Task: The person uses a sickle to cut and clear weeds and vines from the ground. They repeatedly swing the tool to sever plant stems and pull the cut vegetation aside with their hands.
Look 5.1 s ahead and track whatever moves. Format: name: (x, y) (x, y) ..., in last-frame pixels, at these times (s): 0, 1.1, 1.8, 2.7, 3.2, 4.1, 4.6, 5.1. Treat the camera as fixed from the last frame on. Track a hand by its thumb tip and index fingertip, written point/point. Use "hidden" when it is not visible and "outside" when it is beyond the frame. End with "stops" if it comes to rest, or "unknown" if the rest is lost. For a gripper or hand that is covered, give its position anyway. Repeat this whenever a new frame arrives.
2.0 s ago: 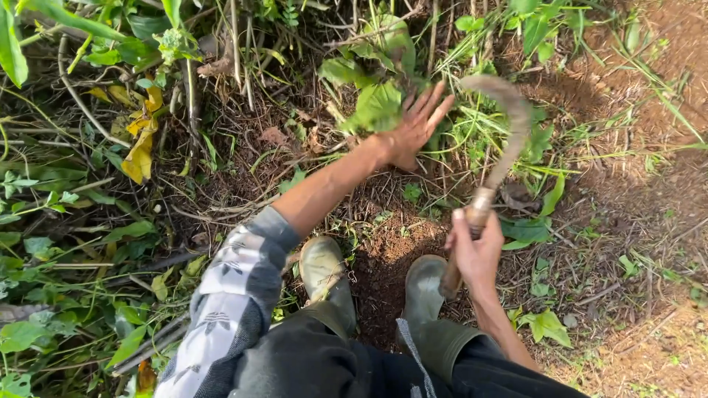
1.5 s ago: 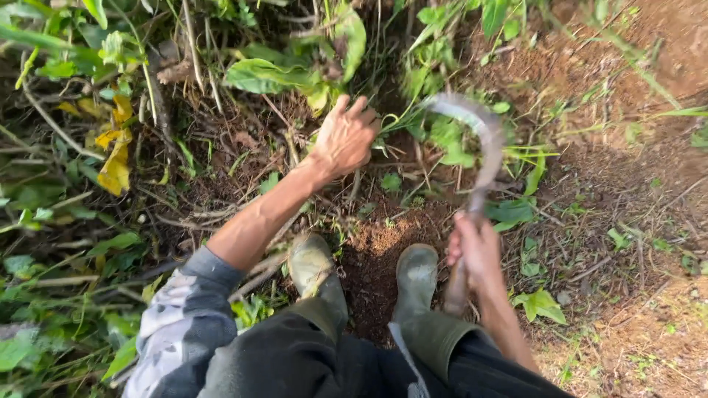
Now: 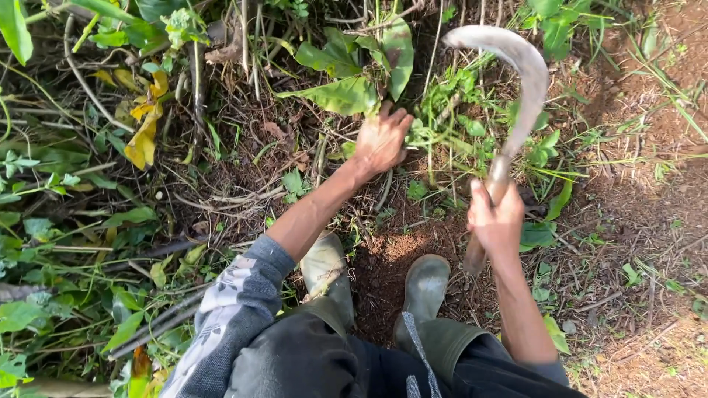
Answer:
curved sickle with wooden handle: (509, 153) (429, 112) (458, 190) (437, 177) (434, 158) (437, 187) (443, 140) (431, 204)
bunch of broad-leaved weeds: (360, 94) (355, 125) (349, 168) (342, 174) (341, 179) (339, 191) (336, 182) (325, 183)
left hand: (400, 151)/(409, 120) (374, 135)/(376, 100) (364, 181)/(372, 187) (354, 180)/(363, 183) (346, 196)/(360, 188) (347, 217)/(361, 197) (333, 186)/(337, 147) (328, 188)/(346, 174)
right hand: (475, 184)/(479, 183) (428, 155)/(442, 148) (440, 234)/(453, 235) (418, 208)/(428, 194) (435, 193)/(437, 187) (422, 222)/(433, 215) (432, 187)/(443, 183) (418, 245)/(423, 244)

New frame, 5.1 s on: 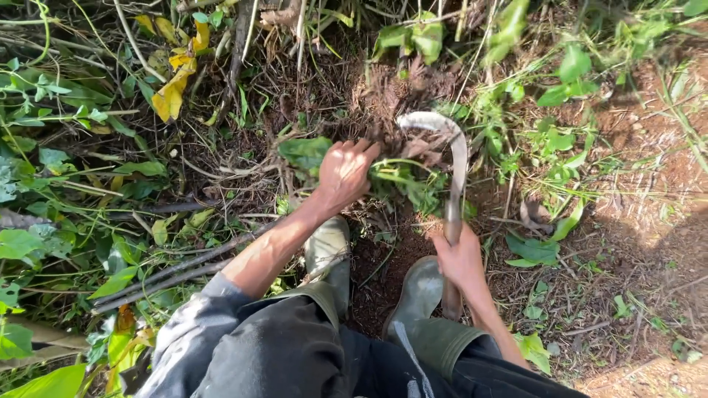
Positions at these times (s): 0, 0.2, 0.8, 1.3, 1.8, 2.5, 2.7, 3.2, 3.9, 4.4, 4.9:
curved sickle with wooden handle: (455, 199) (506, 184) (426, 150) (408, 154) (415, 189) (415, 220) (411, 216) (493, 263) (456, 172) (446, 262) (436, 181)
bunch of broad-leaved weeds: (348, 164) (340, 174) (247, 204) (243, 214) (246, 191) (231, 216) (250, 199) (329, 172) (310, 203) (313, 185) (290, 193)
left hand: (352, 169)/(372, 157) (343, 184)/(361, 173) (269, 202)/(275, 183) (282, 211)/(278, 200) (338, 179)/(275, 125) (289, 232)/(310, 207) (312, 225)/(325, 217) (358, 218)/(376, 203) (362, 252)/(371, 232) (373, 219)/(386, 181) (372, 216)/(373, 170)
right hand: (435, 237)/(440, 237) (466, 218)/(470, 210) (413, 200)/(414, 197) (405, 206)/(407, 198) (406, 239)/(415, 229) (403, 265)/(413, 253) (405, 256)/(413, 247) (460, 299)/(474, 295) (441, 215)/(452, 204) (432, 309)/(442, 296) (428, 223)/(434, 210)

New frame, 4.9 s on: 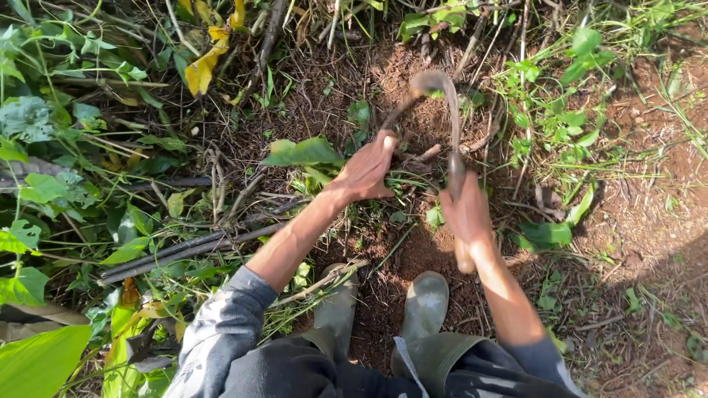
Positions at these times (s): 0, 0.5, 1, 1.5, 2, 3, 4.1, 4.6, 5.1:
curved sickle with wooden handle: (455, 155) (424, 249) (529, 217) (609, 224) (590, 242) (517, 219) (521, 237) (578, 192) (541, 152)
bunch of broad-leaved weeds: (315, 160) (250, 226) (261, 200) (251, 206) stops
left hand: (389, 195)/(393, 146) (324, 214)/(337, 185) (343, 238)/(371, 185) (484, 214)/(532, 211) (515, 156)/(520, 137) (481, 164)/(465, 165) (441, 182)/(432, 196) (516, 140)/(496, 100) (468, 115)/(478, 116)
right hand: (447, 196)/(453, 184) (426, 295)/(431, 276) (499, 259)/(508, 253) (569, 240)/(567, 245) (545, 260)/(544, 269) (494, 239)/(490, 247) (502, 269)/(506, 272) (544, 227)/(552, 225) (528, 187)/(538, 175)

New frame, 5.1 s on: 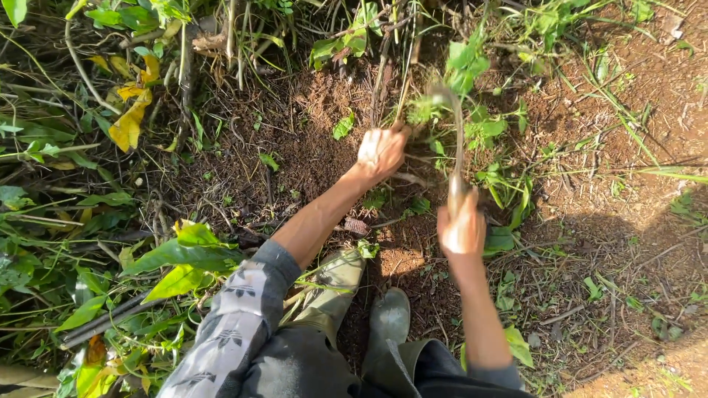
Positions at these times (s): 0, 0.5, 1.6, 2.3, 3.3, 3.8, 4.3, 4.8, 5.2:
curved sickle with wooden handle: (458, 171) (450, 211) (455, 109) (419, 102) (456, 193) (431, 103) (451, 125) (538, 203) (531, 196)
bundle of vine stems and small weeds: hidden hidden (401, 86) (401, 86) (431, 126) (383, 112) (374, 145) (417, 180) (425, 177)
left hand: (390, 139)/(403, 137) (387, 175)/(395, 181) (385, 109)/(390, 117) (330, 180)/(324, 184) (416, 133)/(430, 91) (393, 128)/(387, 121) (369, 196)/(359, 165) (380, 184)/(391, 184) (386, 175)/(408, 164)
right hand: (450, 208)/(459, 194) (434, 242)/(437, 236) (445, 155)/(455, 146) (406, 157)/(412, 151) (432, 234)/(438, 234) (429, 143)/(437, 129) (441, 168)/(452, 156) (489, 225)/(493, 225) (484, 218)/(487, 216)

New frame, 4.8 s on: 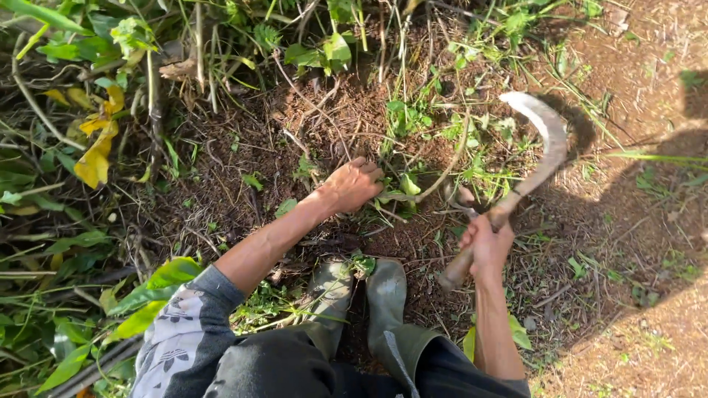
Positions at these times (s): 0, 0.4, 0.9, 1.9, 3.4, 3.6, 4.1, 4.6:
curved sickle with wooden handle: (518, 193) (510, 187) (467, 164) (443, 228) (500, 265) (522, 290) (528, 239) (502, 264)
bundle of vine stems and small weeds: (404, 188) (413, 185) (402, 186) (407, 189) (539, 235) (511, 229) (488, 227) (473, 249)
left hand: (363, 191)/(374, 190) (368, 182)/(389, 168) (365, 189)/(390, 183) (372, 198)/(372, 196) (477, 215)/(494, 210) (460, 230)/(508, 193) (431, 195)/(434, 196) (415, 216)/(414, 218)
right hand: (475, 219)/(478, 219) (469, 213)/(471, 210) (441, 189)/(445, 189) (426, 259)/(428, 265) (475, 290)/(473, 294) (484, 309)/(488, 308) (510, 252)/(497, 257) (490, 283)/(478, 302)

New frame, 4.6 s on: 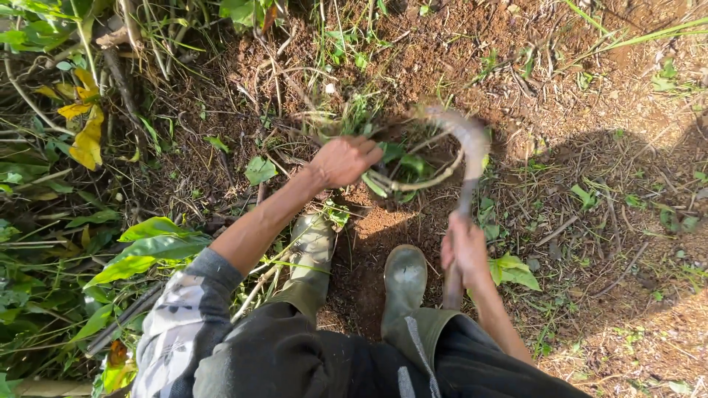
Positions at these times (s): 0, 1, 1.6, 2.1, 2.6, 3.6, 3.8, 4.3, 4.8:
curved sickle with wooden handle: (467, 193) (441, 155) (388, 198) (434, 139) (384, 141) (355, 127) (314, 128) (292, 117) (313, 212)
bundle of vine stems and small weeds: (389, 164) (365, 186) (339, 177) (329, 172) (269, 191) (278, 203) (278, 195) (282, 203) (247, 216)
left hand: (368, 153)/(370, 157) (339, 181)/(347, 176) (342, 170)/(351, 147) (322, 169)/(337, 162) (248, 207)/(245, 176) (291, 220)/(267, 169) (296, 231)/(265, 165) (281, 210)/(273, 182) (252, 205)/(247, 189)
right hand: (455, 215)/(445, 237) (425, 172)/(420, 190) (385, 213)/(392, 238) (422, 165)/(422, 184) (373, 164)/(378, 176) (350, 150)/(354, 166) (311, 148)/(323, 163) (290, 136)/(307, 151) (336, 248)/(337, 244)

